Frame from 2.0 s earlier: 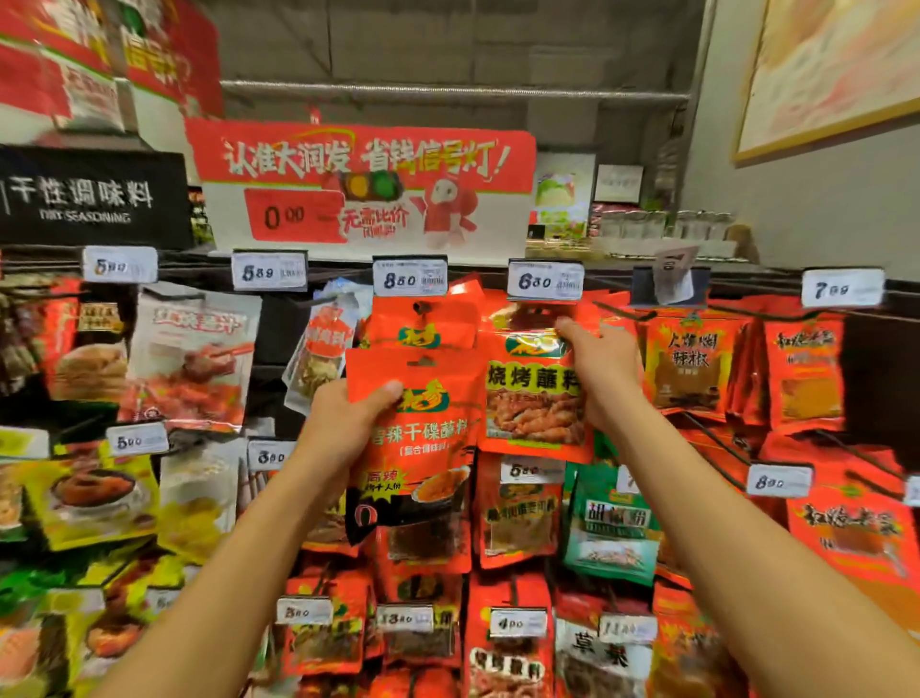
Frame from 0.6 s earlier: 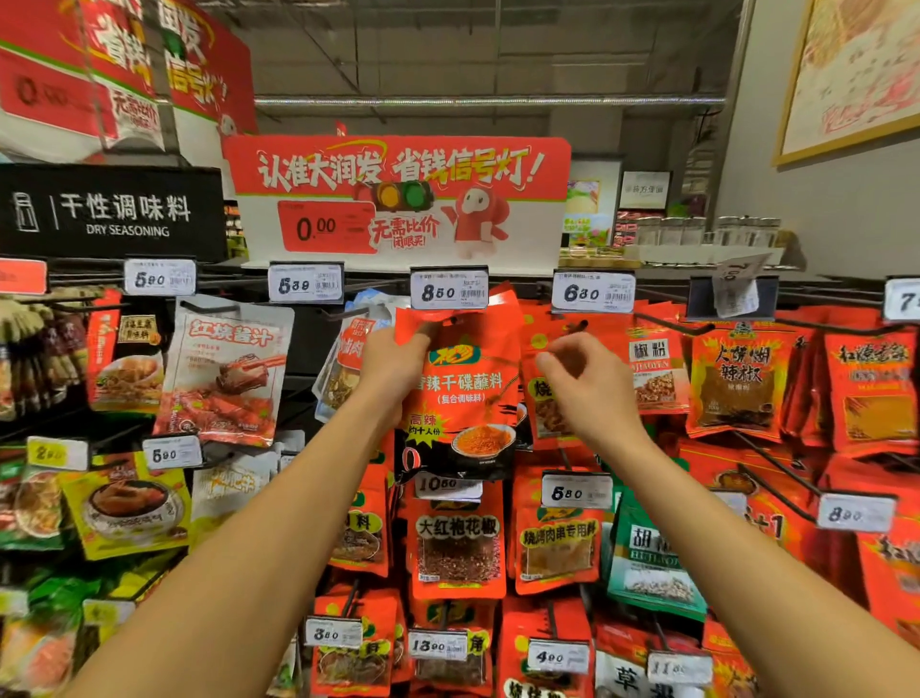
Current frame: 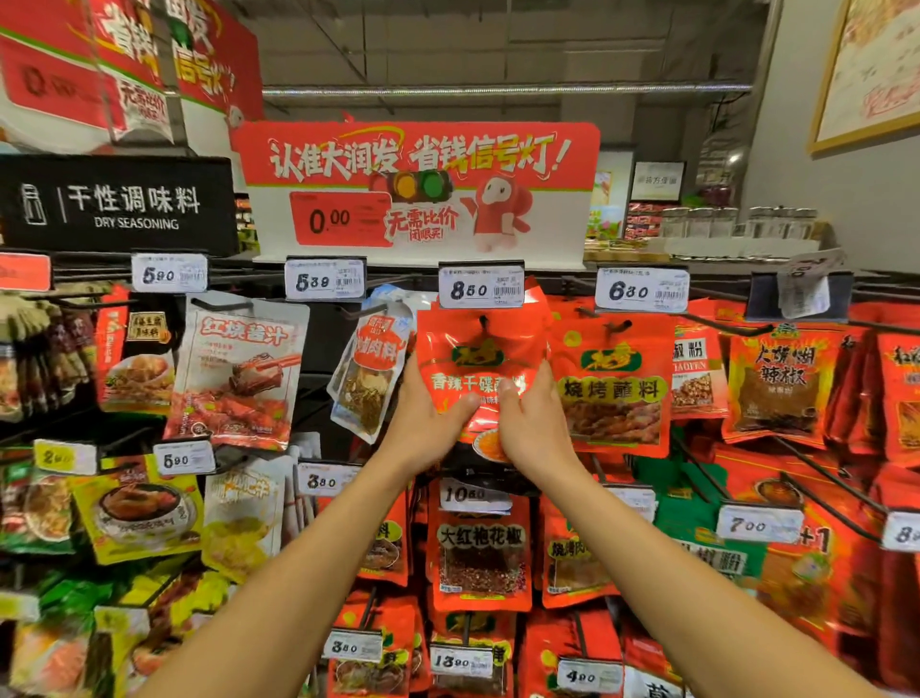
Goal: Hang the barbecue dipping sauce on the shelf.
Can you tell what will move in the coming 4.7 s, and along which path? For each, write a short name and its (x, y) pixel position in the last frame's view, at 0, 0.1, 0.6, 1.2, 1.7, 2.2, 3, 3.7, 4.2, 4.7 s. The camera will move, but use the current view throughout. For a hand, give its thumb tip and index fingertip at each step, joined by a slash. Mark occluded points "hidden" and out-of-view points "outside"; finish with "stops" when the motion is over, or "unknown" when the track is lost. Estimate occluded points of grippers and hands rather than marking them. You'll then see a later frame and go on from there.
orange spicy dry dip packet: (480, 377) (483, 373) (481, 373) (487, 389) (488, 389) (483, 389) (479, 396) stops
orange barbecue dip packet: (609, 384) (609, 384) (609, 384) (609, 384) (609, 384) (609, 384) (608, 387) (580, 371) (577, 363) (577, 363)
left hand: (477, 397)/(440, 349) (471, 394)/(435, 344) (467, 391)/(428, 353) (475, 396)/(412, 362) (488, 396)/(455, 367) (483, 398)/(441, 370) (611, 381)/(571, 336) (566, 352)/(557, 331) (598, 388)/(616, 378) (636, 682)/(664, 692)
right hand: (506, 382)/(544, 357) (501, 382)/(548, 357) (497, 385)/(547, 358) (524, 388)/(553, 365) (519, 350)/(547, 358) (515, 358)/(507, 379) (643, 338)/(656, 336) (605, 316)/(607, 330) (682, 380)/(676, 389) outside

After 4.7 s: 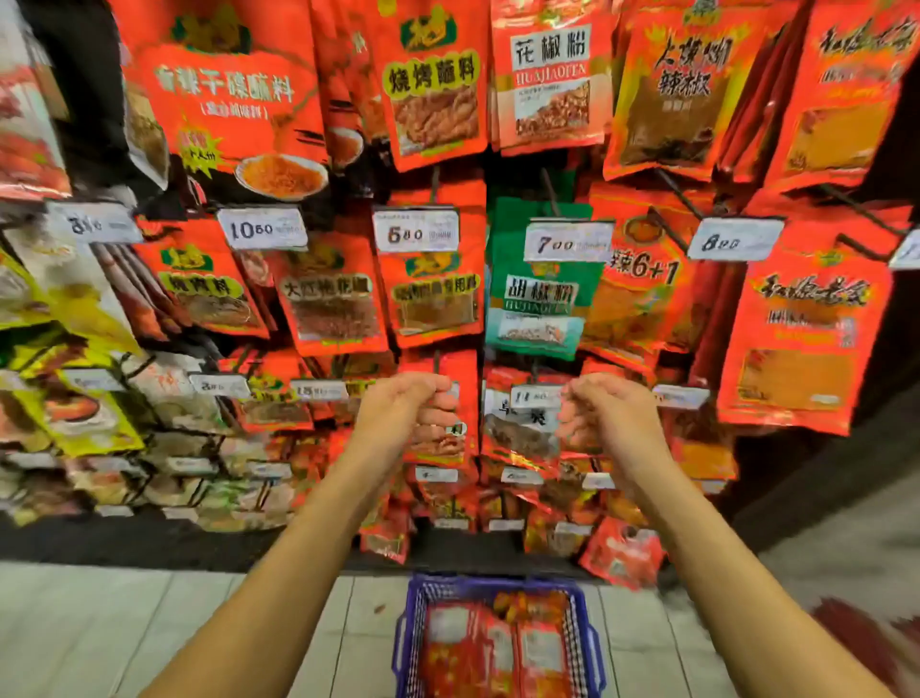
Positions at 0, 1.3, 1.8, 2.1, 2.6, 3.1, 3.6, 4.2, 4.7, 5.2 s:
orange barbecue dip packet: hidden (446, 633) (450, 639) (454, 652) (431, 650) (433, 653) (448, 627) (458, 521) (417, 317) (339, 175)
orange barbecue dip packet: hidden hidden (453, 621) (453, 621) (453, 632) (472, 639) (494, 606) (556, 508) (594, 311) (454, 129)
left hand: (431, 384)/(450, 389) (434, 685)/(437, 690) (438, 667)/(433, 639) (444, 668)/(448, 649) (419, 655)/(419, 654) (421, 652)/(423, 657) (435, 624)/(444, 618) (435, 498)/(441, 491) (358, 238)/(381, 238) (272, 59)/(298, 79)
right hand: (572, 390)/(565, 402) (465, 680)/(456, 640) (478, 647)/(475, 643) (475, 661)/(471, 655) (479, 683)/(458, 640) (486, 665)/(485, 658) (513, 608)/(504, 609) (568, 454)/(556, 462) (641, 191)/(609, 215) outside/(458, 20)

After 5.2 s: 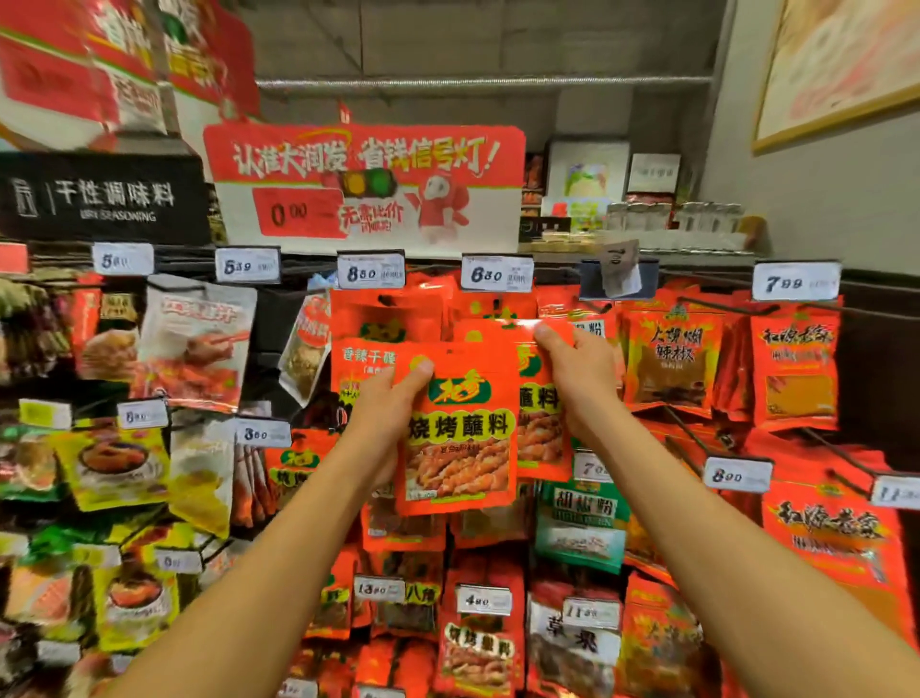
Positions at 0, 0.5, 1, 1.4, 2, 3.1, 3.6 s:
orange barbecue dip packet: (459, 426) (459, 402) (461, 402) (474, 397) (498, 370) (500, 347) (498, 345)
orange barbecue dip packet: (529, 400) (523, 373) (510, 341) (502, 304) hidden hidden hidden
left hand: (430, 364)/(437, 369) (439, 344)/(451, 353) (436, 343)/(449, 353) (450, 337)/(459, 344) (471, 306)/(476, 321) (486, 324)/(471, 336) (475, 423)/(488, 431)
right hand: (536, 327)/(534, 347) (522, 303)/(521, 325) (515, 298)/(533, 309) (530, 303)/(543, 317) (520, 305)/(518, 329) (528, 346)/(541, 357) (570, 435)/(562, 455)

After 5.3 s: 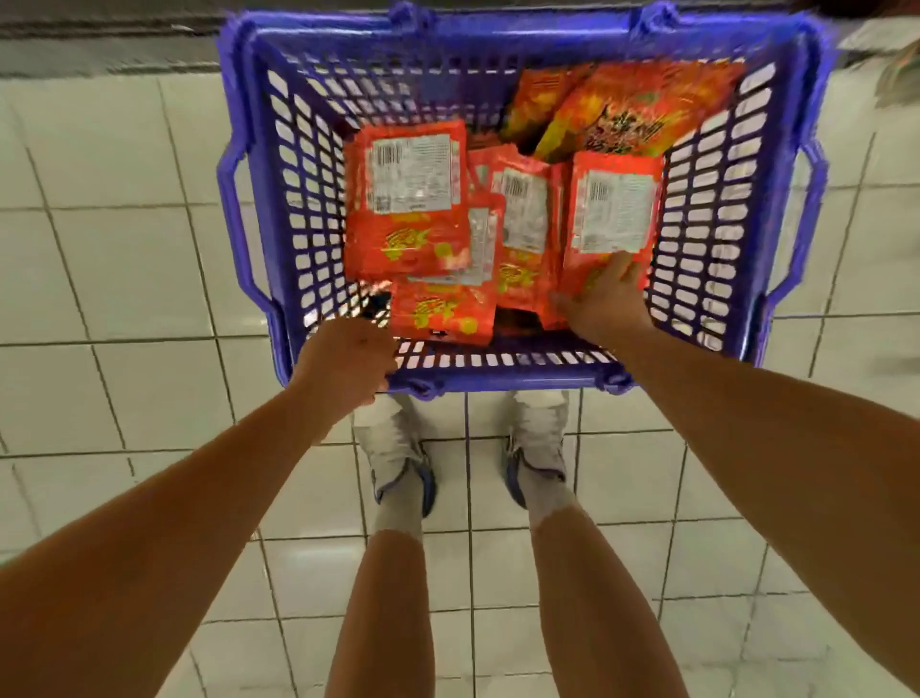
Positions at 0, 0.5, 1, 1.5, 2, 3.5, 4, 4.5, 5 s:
orange barbecue dip packet: (611, 233) (520, 278) (425, 285) (450, 274) hidden hidden hidden hidden hidden
orange barbecue dip packet: hidden (619, 226) (604, 237) (596, 234) hidden hidden hidden hidden hidden
left hand: (385, 350)/(396, 360) (457, 338)/(487, 237) (391, 289)/(397, 301) (414, 279)/(412, 301) unknown
right hand: (544, 293)/(624, 257) (541, 314)/(522, 315) (555, 291)/(625, 252) (616, 289)/(622, 286) unknown

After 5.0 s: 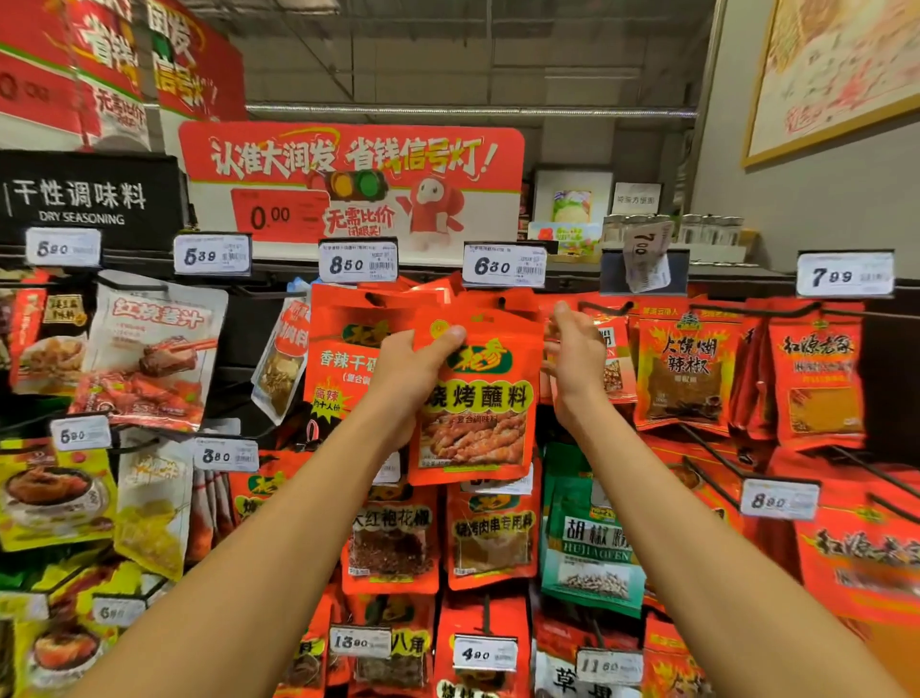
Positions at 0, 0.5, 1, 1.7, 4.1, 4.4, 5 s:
orange barbecue dip packet: (476, 396) (501, 373) (502, 377) (497, 359) hidden hidden hidden
left hand: (463, 331)/(467, 348) (479, 313)/(474, 325) (477, 307)/(476, 336) (477, 324)/(452, 340) outside outside outside
right hand: (558, 304)/(545, 319) (536, 298)/(531, 330) (535, 310)/(529, 336) (531, 328)/(535, 346) outside outside outside

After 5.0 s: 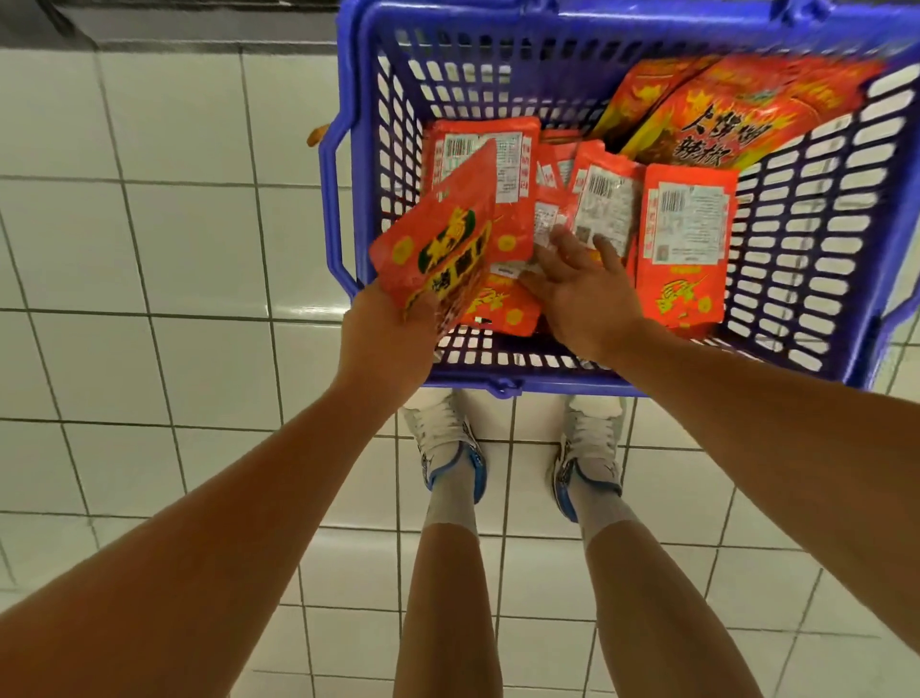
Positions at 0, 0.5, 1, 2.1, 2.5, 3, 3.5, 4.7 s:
orange barbecue dip packet: (444, 245) (492, 267) hidden hidden hidden hidden hidden hidden
orange barbecue dip packet: (520, 266) (848, 230) hidden hidden hidden hidden hidden hidden
left hand: (425, 284)/(426, 283) (487, 301)/(483, 271) unknown
right hand: (546, 308)/(520, 267) (884, 228)/(841, 207) unknown

